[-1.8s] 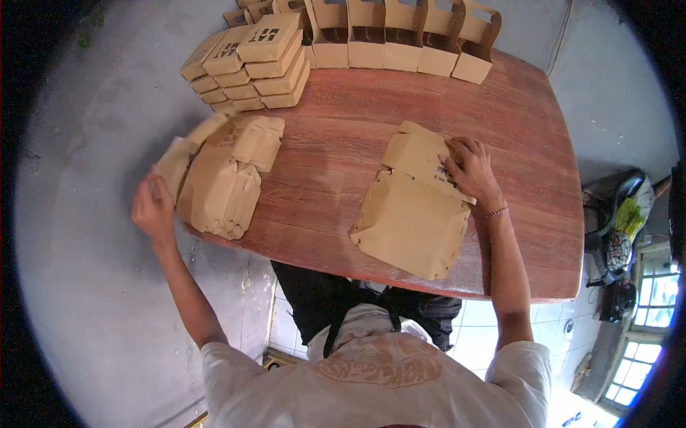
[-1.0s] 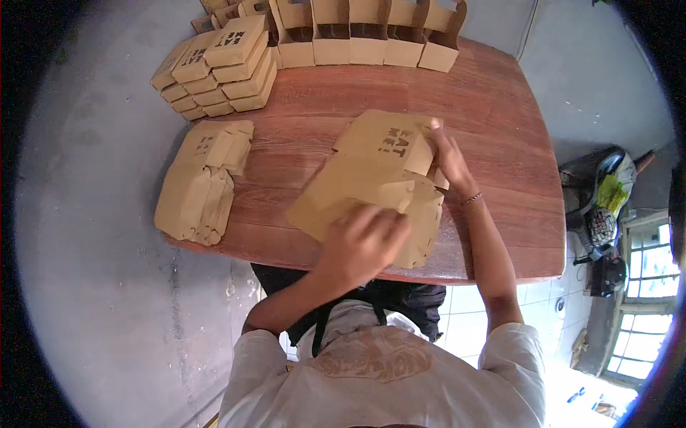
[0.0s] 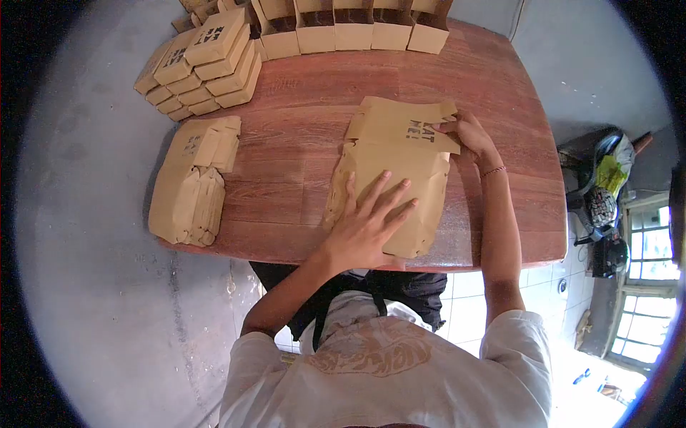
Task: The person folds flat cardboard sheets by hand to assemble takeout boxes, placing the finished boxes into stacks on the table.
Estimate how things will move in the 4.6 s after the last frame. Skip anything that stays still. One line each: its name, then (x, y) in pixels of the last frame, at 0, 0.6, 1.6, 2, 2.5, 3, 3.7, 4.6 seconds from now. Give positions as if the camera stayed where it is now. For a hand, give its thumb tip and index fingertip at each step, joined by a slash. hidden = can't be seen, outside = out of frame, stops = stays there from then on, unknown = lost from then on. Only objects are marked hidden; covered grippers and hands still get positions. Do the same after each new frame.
brown cardboard box blank printed EAT ME!: (194, 177) (194, 177) (194, 177) (194, 177) (194, 177) (189, 176) (178, 164) (137, 165)
brown cardboard box blank printed EAT ME!: (394, 171) (391, 171) (389, 175) (392, 177) (389, 176) (381, 176) stops
left hand: (405, 265)/(414, 203) (399, 262)/(409, 213) (395, 242)/(396, 198) (381, 203)/(375, 158) (354, 208)/(350, 175) (194, 210)/(171, 189) (160, 200)/(157, 196) (111, 201)/(108, 200)
right hand: (435, 122)/(434, 111) (427, 134)/(430, 112) (379, 153)/(386, 123) (381, 154)/(384, 126) (378, 155)/(384, 128) stops

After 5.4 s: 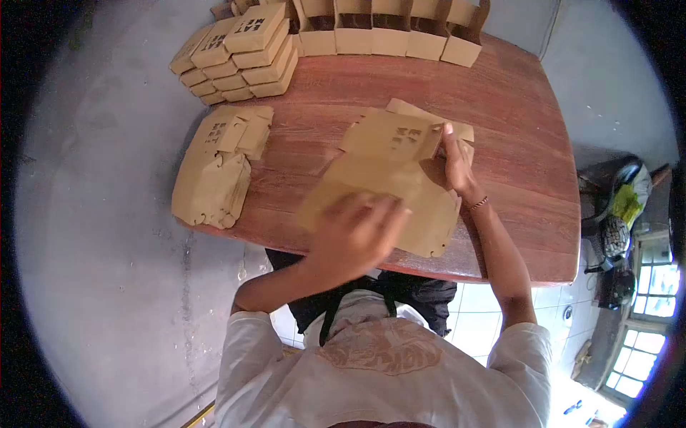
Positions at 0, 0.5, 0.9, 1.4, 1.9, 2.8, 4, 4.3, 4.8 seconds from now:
brown cardboard box blank printed EAT ME!: (381, 174) (422, 173) (414, 174) (416, 174) (418, 175) (417, 176) (412, 180) (411, 171) (415, 148)
left hand: (391, 222)/(401, 207) (438, 231)/(429, 187) (404, 214)/(413, 187) stops
right hand: (445, 125)/(435, 130) (455, 126)/(450, 131) (457, 144)/(468, 145) (463, 153)/(482, 147) (473, 149)/(481, 143) (470, 144)/(479, 139) (417, 152)/(429, 123) (408, 146)/(414, 114) (430, 204)/(429, 183)

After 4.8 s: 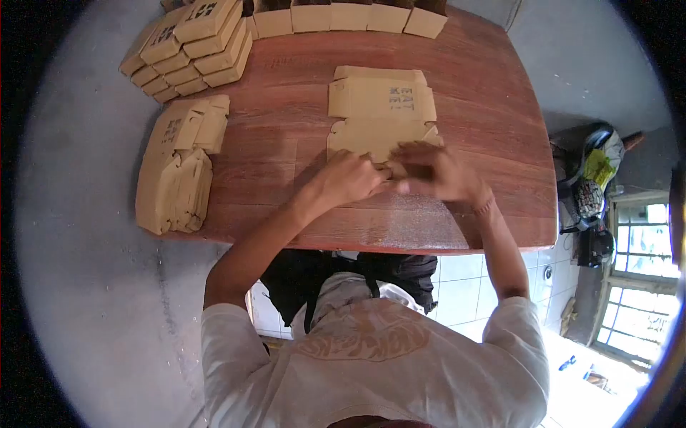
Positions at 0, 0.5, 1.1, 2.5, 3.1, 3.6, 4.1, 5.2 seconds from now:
brown cardboard box blank printed EAT ME!: (383, 123) (381, 121) (384, 130) (383, 125) (444, 36) outside outside (365, 45)
left hand: (389, 188)/(382, 173) (399, 178)/(378, 160) (382, 206)/(381, 178) (371, 184)/(378, 175) (347, 72)/(313, 4) (415, 88)/(432, 23) (358, 33)/(369, 16) (357, 29)/(355, 33)
right hand: (404, 180)/(401, 158) (417, 174)/(418, 169) (414, 208)/(408, 179) (408, 197)/(406, 174) (530, 64)/(528, 47) outside (394, 27)/outside (393, 53)/(379, 22)

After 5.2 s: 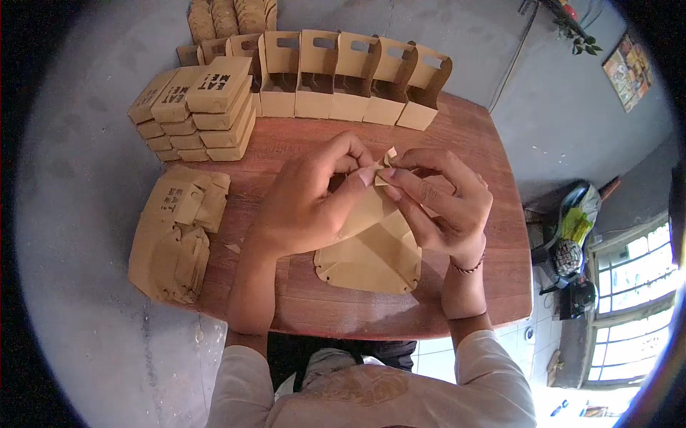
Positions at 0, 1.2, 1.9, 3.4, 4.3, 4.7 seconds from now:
brown cardboard box blank printed EAT ME!: (373, 187) (383, 175) (375, 192) (418, 88) (466, 156) (476, 145)
left hand: (368, 171)/(364, 170) (374, 194)/(368, 187) (383, 202)/(377, 196) (386, 179)/(372, 144) (399, 182)/(415, 161) (395, 177)/(409, 154)
right hand: (395, 194)/(389, 170) (395, 209)/(399, 187) (390, 221)/(397, 192) (431, 158)/(435, 160) (403, 207)/(419, 172) (402, 196)/(418, 156)

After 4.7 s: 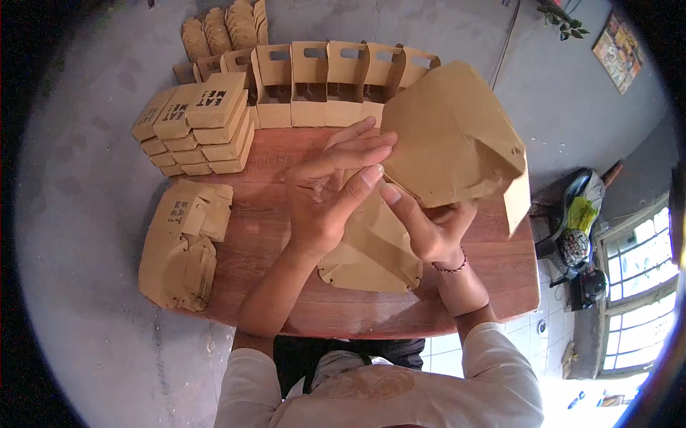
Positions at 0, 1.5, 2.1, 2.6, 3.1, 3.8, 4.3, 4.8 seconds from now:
brown cardboard box blank printed EAT ME!: (452, 137) (396, 183) (385, 185) (380, 177) (395, 147) (433, 152) (417, 152) (297, 106)
left hand: (378, 175)/(388, 152) (355, 176)/(356, 171) (346, 189)/(346, 183) (343, 203)/(347, 189) (350, 187)/(366, 166) (354, 162)/(344, 155) (331, 150)/(307, 169) (220, 131)/(212, 105)
right hand: (386, 192)/(398, 153) (384, 186)/(378, 164) (375, 184)/(362, 169) (374, 179)/(360, 172) (388, 166)/(386, 140) (381, 191)/(384, 164) (372, 192)/(373, 165) (432, 145)/(439, 128)

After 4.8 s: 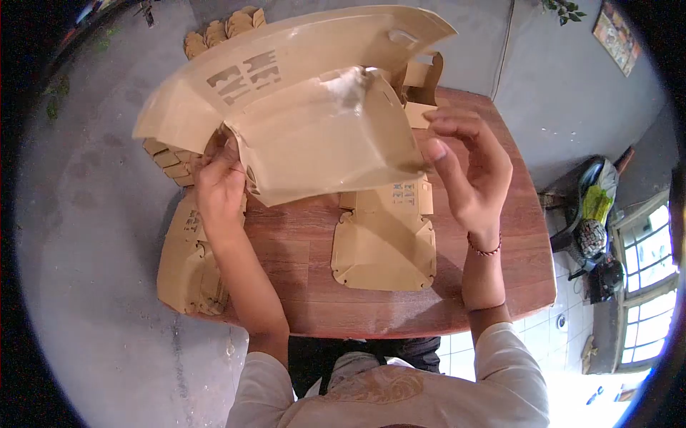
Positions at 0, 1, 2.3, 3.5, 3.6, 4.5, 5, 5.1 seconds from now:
brown cardboard box blank printed EAT ME!: (300, 112) (398, 182) (358, 170) (341, 181) (343, 183) (338, 169) (320, 150) (319, 154)
left hand: (227, 142)/(218, 117) (225, 149)/(204, 138) (350, 159)/(348, 160) (355, 189)/(358, 184) (356, 189)/(359, 187) (361, 183)/(365, 175) (367, 186)/(364, 172) (367, 184)/(363, 173)
right hand: (429, 142)/(436, 125) (452, 124)/(454, 109) (382, 168)/(391, 154) (385, 202)/(374, 192) (384, 203)/(374, 195) (378, 200)/(383, 193) (371, 198)/(405, 190) (369, 206)/(405, 194)

